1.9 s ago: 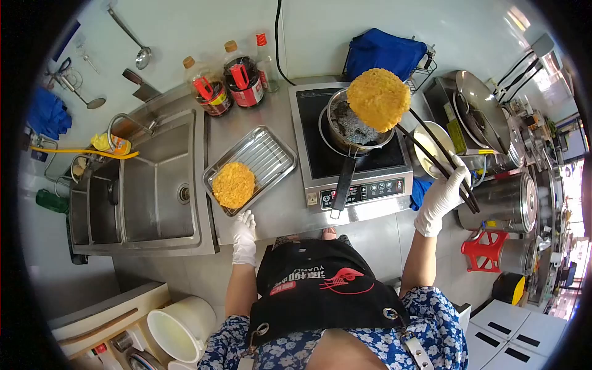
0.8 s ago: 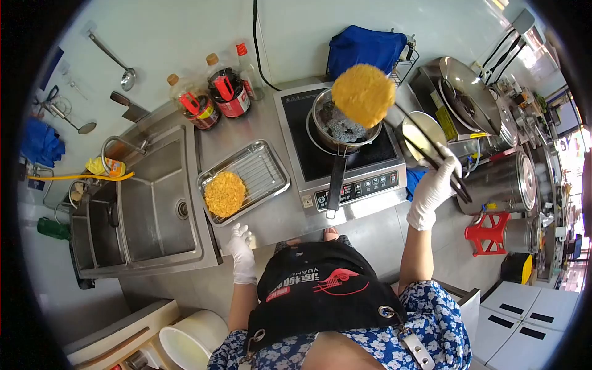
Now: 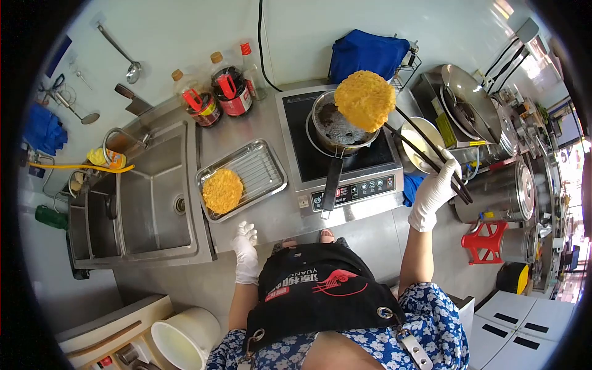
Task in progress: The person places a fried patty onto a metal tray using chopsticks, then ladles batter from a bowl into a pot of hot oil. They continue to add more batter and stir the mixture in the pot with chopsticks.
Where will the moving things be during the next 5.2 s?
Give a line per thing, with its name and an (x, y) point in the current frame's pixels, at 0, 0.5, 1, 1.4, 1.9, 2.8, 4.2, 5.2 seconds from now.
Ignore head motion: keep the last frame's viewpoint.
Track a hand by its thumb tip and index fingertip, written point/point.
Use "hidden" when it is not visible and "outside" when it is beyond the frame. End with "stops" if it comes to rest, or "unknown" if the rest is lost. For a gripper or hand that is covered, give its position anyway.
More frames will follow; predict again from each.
round golden fried patty: (364, 100) (378, 75) (368, 96) (285, 114) (212, 189) (221, 190) stops
pair of long dark chopsticks: (429, 154) (448, 146) (434, 142) (370, 152) (257, 197) (266, 202) (271, 214) (283, 242)
left hand: (240, 224)/(245, 221) (244, 230)/(248, 227) (258, 239)/(261, 236) (235, 241)/(240, 238) (205, 256)/(209, 254) (204, 249)/(209, 247) (206, 242)/(211, 240) (264, 199)/(273, 200)
right hand: (454, 161)/(443, 152) (480, 159)/(466, 143) (460, 146)/(448, 139) (417, 157)/(399, 145) (278, 189)/(272, 188) (288, 198)/(279, 200) (302, 217)/(293, 216) (316, 251)/(318, 225)

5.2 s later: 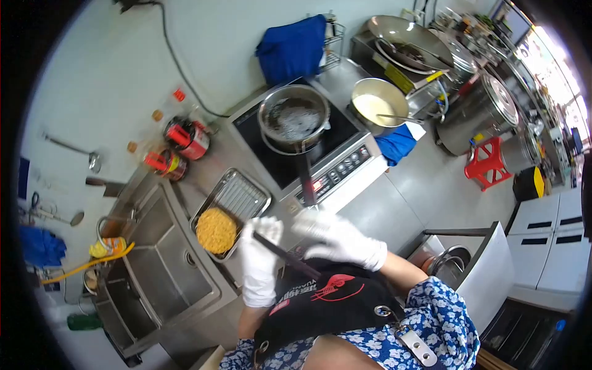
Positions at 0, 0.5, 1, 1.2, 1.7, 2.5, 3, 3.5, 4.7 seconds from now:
pair of long dark chopsticks: (282, 253) (260, 225) (276, 219) (274, 219) (260, 231) (248, 236) (231, 253) (229, 270) (230, 273)
steel batter ladle: (390, 117) (394, 101) (396, 100) (401, 101) (419, 112) (424, 122) (356, 88) (312, 90) (302, 95)
left hand: (247, 222)/(256, 219) (246, 216)/(252, 210) (261, 211)/(269, 204) (260, 210)/(267, 203) (249, 220)/(255, 215) (235, 224)/(242, 219) (221, 245)/(226, 240) (219, 264)/(222, 258) (219, 266)/(222, 261)
right hand: (312, 249)/(300, 225) (399, 97)/(399, 100) (409, 93)/(408, 101) (416, 96)/(415, 103) (441, 104)/(438, 111) (455, 109)/(450, 116) (394, 60)/(390, 70) (340, 66)/(338, 75) (329, 74)/(328, 81)

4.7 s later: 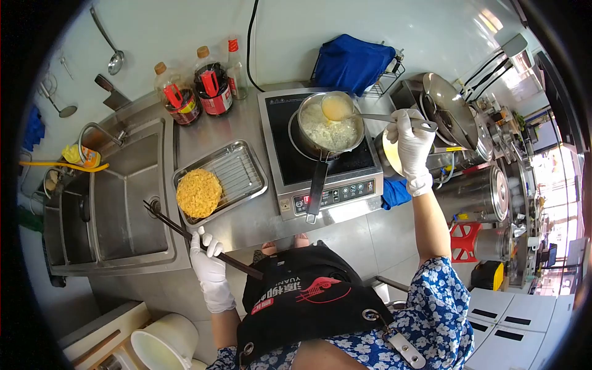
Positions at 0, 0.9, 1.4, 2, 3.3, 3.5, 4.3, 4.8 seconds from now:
steel batter ladle: (366, 116) (363, 108) (365, 108) (368, 106) (375, 106) (375, 107) (381, 111) (376, 106)

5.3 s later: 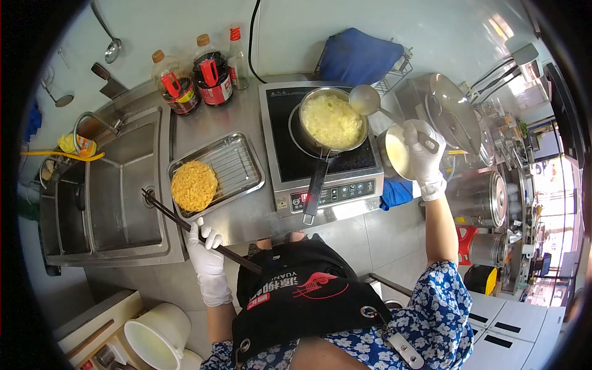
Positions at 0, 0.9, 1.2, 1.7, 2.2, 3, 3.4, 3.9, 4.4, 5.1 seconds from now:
pair of long dark chopsticks: (201, 237) (196, 247) (194, 251) (194, 251) (196, 251) (199, 251) (199, 253) (200, 250) (201, 248) (204, 244)
steel batter ladle: (386, 113) (360, 99) (359, 97) (348, 98) (361, 116) (356, 130) (348, 125) (350, 127) (350, 134) (367, 138)
left hand: (192, 223)/(199, 221) (187, 235)/(192, 232) (185, 239)/(190, 235) (184, 239)/(190, 236) (186, 238)/(192, 235) (190, 238)/(196, 236) (189, 241)/(196, 238) (190, 237)/(197, 235) (191, 235)/(198, 234) (194, 230)/(202, 228)
right hand: (406, 126)/(407, 128) (374, 113)/(375, 111) (373, 109)/(375, 108) (360, 115)/(361, 113) (374, 144)/(374, 141) (368, 163)/(365, 154) (360, 165)/(358, 159) (362, 169)/(356, 157) (361, 177)/(361, 166) (379, 187)/(377, 175)

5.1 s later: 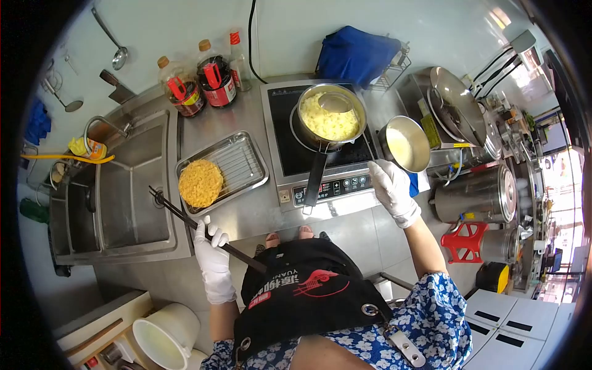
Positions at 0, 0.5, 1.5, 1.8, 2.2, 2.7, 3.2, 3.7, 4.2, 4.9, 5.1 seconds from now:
pair of long dark chopsticks: (207, 235) (210, 233) (219, 230) (225, 231) (234, 232) (237, 234) (244, 229) (247, 223) (294, 193) (378, 168) (400, 155)
steel batter ladle: (359, 127) (358, 128) (355, 139) (360, 138) (356, 139) (366, 137) (440, 133) (419, 150) (413, 162) stops
left hand: (198, 222)/(206, 220) (201, 220)/(208, 219) (211, 217)/(220, 216) (217, 217)/(226, 215) (226, 219)/(235, 216) (229, 222)/(238, 220) (235, 215)/(245, 211) (236, 209)/(247, 204) (273, 172)/(295, 162) (379, 169)/(386, 162) (297, 160)/(312, 157)
right hand: (375, 175)/(370, 161) (372, 177)/(368, 163) (372, 187)/(366, 180) (377, 187)/(376, 175) (377, 187)/(376, 173) (384, 181)/(386, 170) (469, 165)/(463, 160) (424, 163)/(425, 159) (431, 172)/(431, 168) (416, 195)/(401, 186) (429, 189)/(425, 178)

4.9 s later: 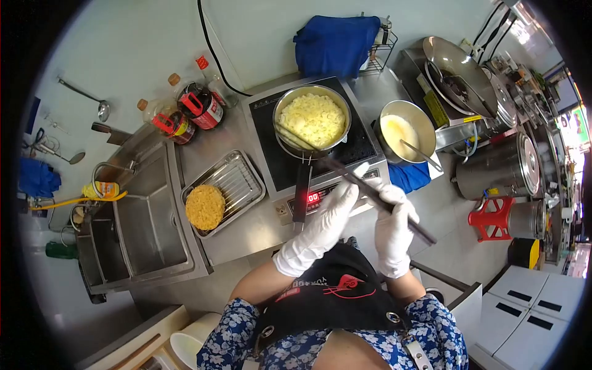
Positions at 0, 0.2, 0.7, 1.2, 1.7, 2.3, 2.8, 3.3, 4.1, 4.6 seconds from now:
pair of long dark chopsticks: (353, 180) (383, 157) (371, 163) (362, 156) (361, 157) (361, 158) (351, 149) (356, 149) (360, 137) (358, 139)
left hand: (349, 184)/(365, 170) (265, 187)/(284, 177) (213, 209)/(225, 201) (208, 203)/(220, 196) (209, 206)/(221, 199) (211, 208)/(223, 201) (286, 206)/(293, 201) (306, 206)/(312, 205) stops
right hand: (402, 205)/(385, 195) (421, 194)/(416, 180) (388, 185)/(389, 176) (372, 178)/(373, 168) (369, 178)/(371, 167) (369, 177)/(370, 168) (361, 171)/(362, 160) (368, 171)/(368, 159) (405, 147)/(394, 141) (398, 144)/(388, 140)

